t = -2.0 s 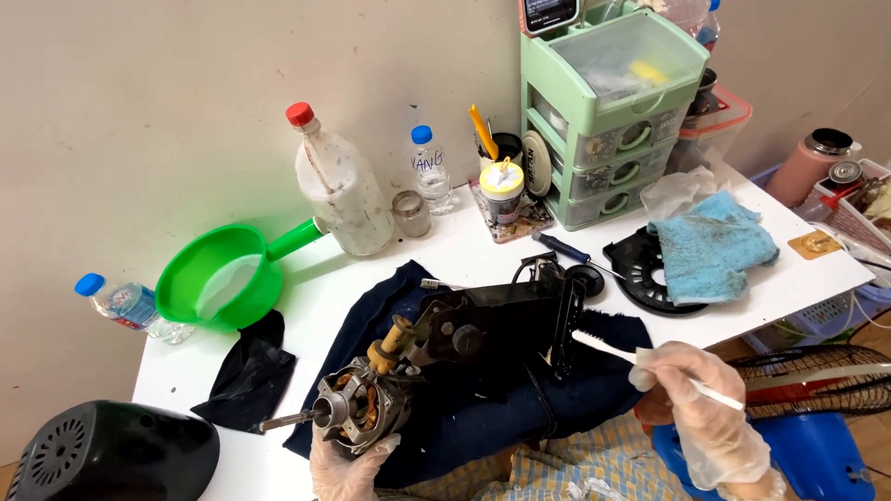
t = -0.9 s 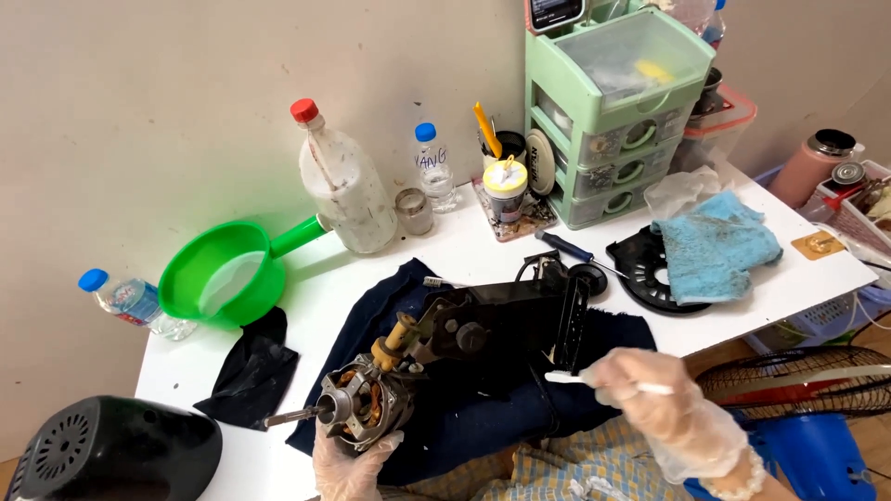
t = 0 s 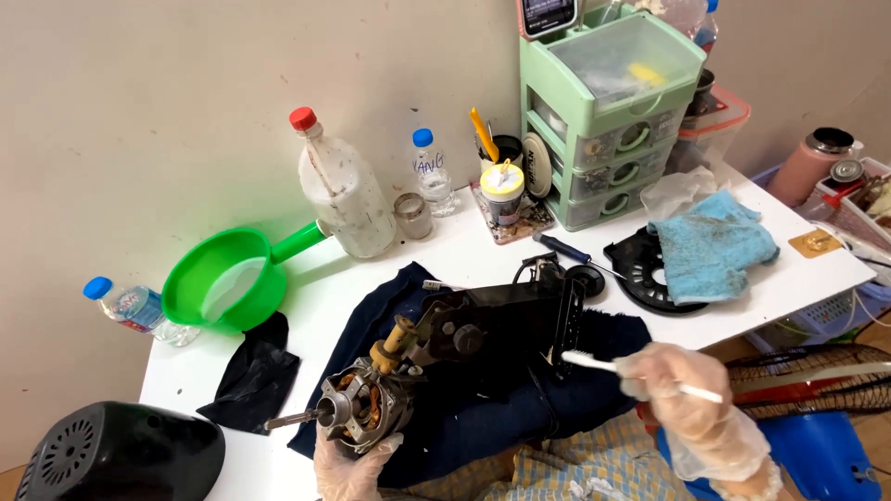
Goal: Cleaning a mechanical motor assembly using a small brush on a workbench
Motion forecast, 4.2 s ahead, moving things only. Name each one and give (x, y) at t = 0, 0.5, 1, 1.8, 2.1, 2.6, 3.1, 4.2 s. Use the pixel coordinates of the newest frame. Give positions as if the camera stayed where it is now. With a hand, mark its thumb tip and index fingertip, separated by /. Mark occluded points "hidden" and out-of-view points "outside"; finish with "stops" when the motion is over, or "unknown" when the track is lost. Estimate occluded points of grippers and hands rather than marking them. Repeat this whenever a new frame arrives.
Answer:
white toothbrush: (640, 374) (620, 379) (593, 374) (297, 269) (223, 281) hidden hidden (227, 284)
fan motor assembly with black bracket: (439, 349) (437, 353) (438, 353) (429, 352) (429, 349) (403, 372) (397, 371) (426, 352)
left hand: (372, 430)/(344, 384) (393, 441)/(333, 387) (382, 434)/(341, 385) (396, 443)/(336, 386) (403, 441)/(337, 385) (381, 455)/(337, 393) (382, 456)/(336, 386) (387, 444)/(327, 385)
right hand: (639, 362)/(618, 373) (622, 378)/(605, 379) (591, 363)/(589, 376) (294, 283)/(281, 271) (213, 293)/(210, 283) (270, 280)/(279, 281) (238, 297)/(252, 296) (221, 294)/(226, 299)

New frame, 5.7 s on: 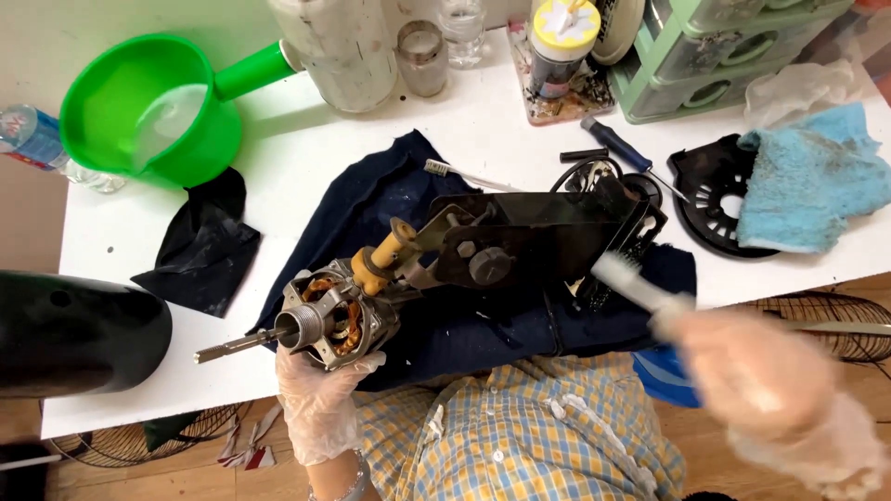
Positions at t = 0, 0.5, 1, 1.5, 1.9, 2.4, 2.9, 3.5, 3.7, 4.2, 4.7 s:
white toothbrush: (668, 309) (688, 324) (679, 327) (676, 343) (656, 308) (646, 321) (644, 312) (670, 293) (657, 308) (694, 302) (646, 306)
fan motor assembly with black bracket: (443, 264) (440, 265) (435, 262) (430, 256) (425, 251) (427, 246) (426, 252) (430, 259) (428, 257) stops
left hand: (375, 360)/(303, 287) (374, 358)/(302, 283) (367, 357)/(299, 282) (311, 318)/(318, 271) (340, 328)/(312, 273) (334, 319)/(312, 269) (372, 342)/(303, 272) (371, 351)/(314, 271) (368, 348)/(303, 272) (310, 316)/(316, 267) (317, 316)/(317, 268)
right hand: (692, 344)/(676, 325) (677, 355)/(669, 325) (682, 359)/(665, 332) (667, 356)/(649, 330) (662, 315)/(623, 277) (656, 329)/(618, 279) (655, 319)/(636, 298) (667, 320)/(651, 287) (655, 331)/(632, 325) (676, 313)/(662, 286) (646, 311)/(625, 298)

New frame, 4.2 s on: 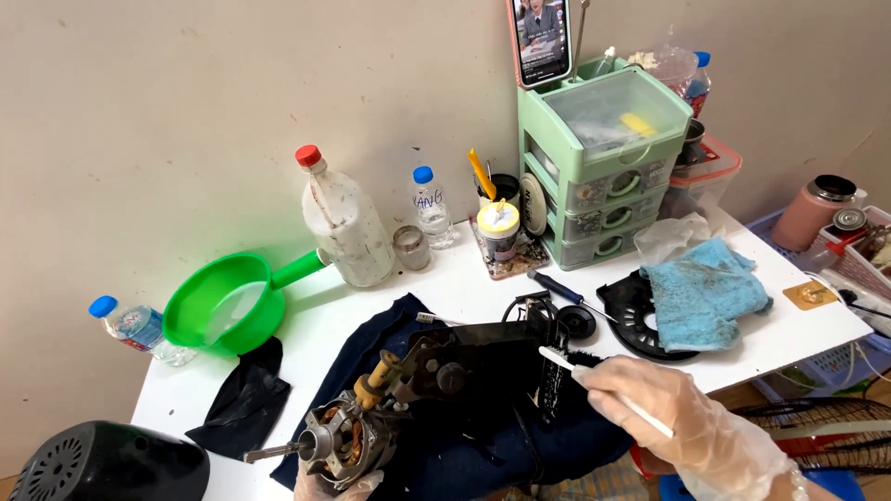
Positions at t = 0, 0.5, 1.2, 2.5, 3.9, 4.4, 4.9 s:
white toothbrush: (606, 388) (595, 407) (614, 385) (602, 408) (604, 423) (645, 397) (593, 352)
left hand: (332, 443)/(339, 404) (337, 447)/(339, 407) (380, 472)/(328, 413) (317, 432)/(354, 409) (360, 459)/(336, 412) (378, 477)/(326, 418) (313, 437)/(342, 415)
right hand: (597, 399)/(581, 380) (596, 411)/(578, 402) (598, 403)/(588, 389) (589, 427)/(582, 420) (599, 426)/(585, 418) (635, 393)/(631, 392) (626, 387)/(621, 364)

